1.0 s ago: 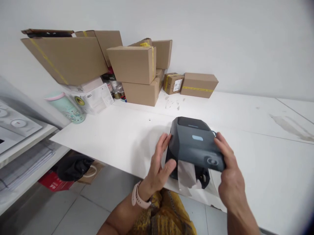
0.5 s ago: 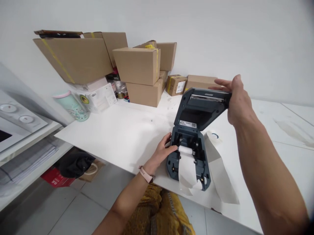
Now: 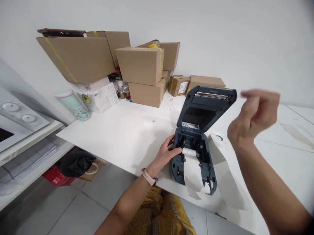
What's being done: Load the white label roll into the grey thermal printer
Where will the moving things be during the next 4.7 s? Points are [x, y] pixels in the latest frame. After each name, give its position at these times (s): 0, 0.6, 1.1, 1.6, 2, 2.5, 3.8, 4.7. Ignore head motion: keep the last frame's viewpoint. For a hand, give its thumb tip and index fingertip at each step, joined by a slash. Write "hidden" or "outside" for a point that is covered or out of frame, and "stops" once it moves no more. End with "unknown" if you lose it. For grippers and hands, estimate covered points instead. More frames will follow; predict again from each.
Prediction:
small white paper roll with black core: [189, 153] [189, 151] [281, 149] [230, 153] hidden hidden [230, 154] [230, 154]
large white label roll: [217, 142] [217, 142] [217, 142] [217, 142] [219, 142] hidden [191, 147] [191, 147]
left hand: [183, 148]/[177, 134] [179, 147]/[168, 128] [179, 146]/[170, 129] [178, 146]/[178, 135] [180, 146]/[171, 129] [179, 146]/[171, 129] [189, 154]/[182, 133] [214, 212]/[204, 168]
right hand: [256, 101]/[236, 95] [188, 151]/[184, 150] [280, 147]/[268, 133] [231, 152]/[234, 146] [214, 146]/[219, 136] unknown

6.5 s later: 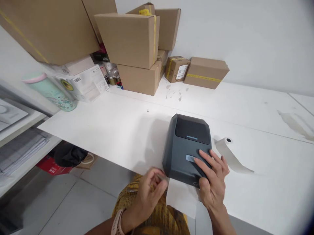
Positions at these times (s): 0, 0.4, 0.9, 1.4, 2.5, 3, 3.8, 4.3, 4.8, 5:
grey thermal printer: [189, 149] [189, 149] [189, 150] [193, 149] [192, 129] stops
small white paper roll with black core: [226, 145] [226, 145] [226, 145] [226, 145] [226, 145] [226, 145] [226, 145] [226, 145] [197, 144] [187, 144]
large white label roll: [186, 140] [186, 140] [186, 140] [186, 140] [186, 140] [183, 137] [218, 135] [213, 138] stops
left hand: [167, 178]/[164, 175] [184, 195]/[178, 209] [157, 174]/[161, 168] [167, 167]/[165, 144] [174, 144]/[169, 127] [171, 142]/[170, 120] [170, 142]/[172, 121] stops
right hand: [202, 176]/[193, 160] [203, 173]/[191, 161] [206, 177]/[204, 159] [221, 181]/[221, 156] [218, 108]/[221, 97] [181, 145]/[177, 125] [210, 136]/[219, 118] [232, 146]/[228, 135] unknown

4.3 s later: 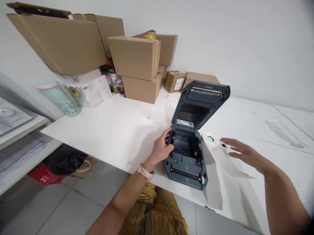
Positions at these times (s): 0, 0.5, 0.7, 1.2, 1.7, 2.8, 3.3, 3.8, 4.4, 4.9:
grey thermal printer: [189, 135] [189, 135] [189, 135] [189, 135] [189, 135] [189, 135] [189, 136] [191, 145] [189, 156] [189, 157]
small white paper roll with black core: [221, 149] [194, 148] [186, 147] [185, 148] [180, 147] [183, 150] stops
left hand: [171, 146]/[172, 128] [171, 146]/[171, 128] [172, 146]/[172, 129] [174, 147]/[172, 129] [173, 147]/[172, 128] [177, 147]/[172, 128] [184, 169]/[170, 140] [182, 183]/[163, 149] [178, 165]/[162, 143] [179, 176]/[163, 152]

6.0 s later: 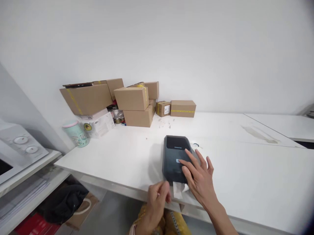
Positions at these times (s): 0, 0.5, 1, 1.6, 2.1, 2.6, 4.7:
grey thermal printer: [178, 158] [180, 155] [177, 147] [176, 145] [175, 142] stops
small white paper roll with black core: [177, 157] [177, 157] [177, 157] [177, 157] [176, 156] [230, 148] hidden
large white label roll: [195, 147] [195, 147] [195, 147] [195, 147] [195, 147] [195, 147] [176, 149]
left hand: [170, 177]/[172, 196] [170, 170]/[161, 156] [170, 141]/[165, 133] [172, 151]/[165, 138] [169, 154]/[163, 137] [169, 154]/[164, 137] [168, 155]/[166, 139]
right hand: [184, 166]/[180, 161] [194, 174]/[198, 157] [190, 117]/[190, 109] [183, 121]/[181, 114] [175, 156]/[174, 158] [234, 151]/[229, 141] [170, 155]/[168, 147]

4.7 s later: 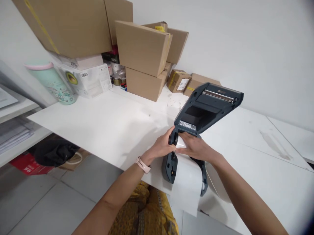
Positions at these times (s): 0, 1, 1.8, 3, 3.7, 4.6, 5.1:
grey thermal printer: [191, 137] [191, 137] [195, 140] [196, 157] stops
left hand: [174, 148]/[175, 126] [174, 147]/[177, 128] [187, 188]/[167, 149] [185, 170]/[167, 141] [173, 189]/[164, 174] [156, 168]/[160, 169] [175, 180]/[173, 158]
right hand: [176, 149]/[176, 136] [173, 180]/[176, 163] [248, 144]/[242, 131] [221, 205]/[205, 180] [220, 199]/[202, 182] [205, 184]/[194, 165] [195, 173]/[193, 169]

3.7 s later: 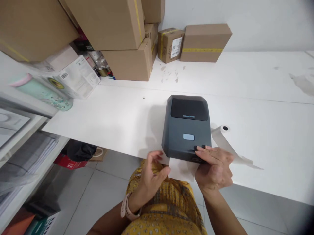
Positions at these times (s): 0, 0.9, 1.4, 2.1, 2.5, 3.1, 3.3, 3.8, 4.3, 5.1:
grey thermal printer: [188, 129] [188, 129] [188, 129] [188, 133] [195, 133] [189, 131] [190, 131] [190, 115] [190, 110] [188, 110]
large white label roll: [184, 121] [184, 121] [184, 121] [184, 121] [184, 121] [184, 121] [184, 121] [184, 121] [184, 121] [241, 101]
left hand: [171, 164]/[163, 152] [149, 148]/[154, 149] [169, 155]/[165, 135] [168, 157]/[161, 134] [180, 163]/[168, 132] [183, 158]/[163, 127] [182, 160]/[162, 128] [171, 107]/[165, 93] [170, 124]/[166, 104] [169, 125]/[168, 104]
right hand: [218, 166]/[197, 153] [196, 154]/[188, 137] [188, 145]/[187, 141] [211, 165]/[210, 139] [215, 169]/[220, 141] [215, 150]/[215, 135] [217, 151]/[214, 136] [245, 53]/[255, 21] [195, 93]/[196, 82] [219, 110]/[221, 88]

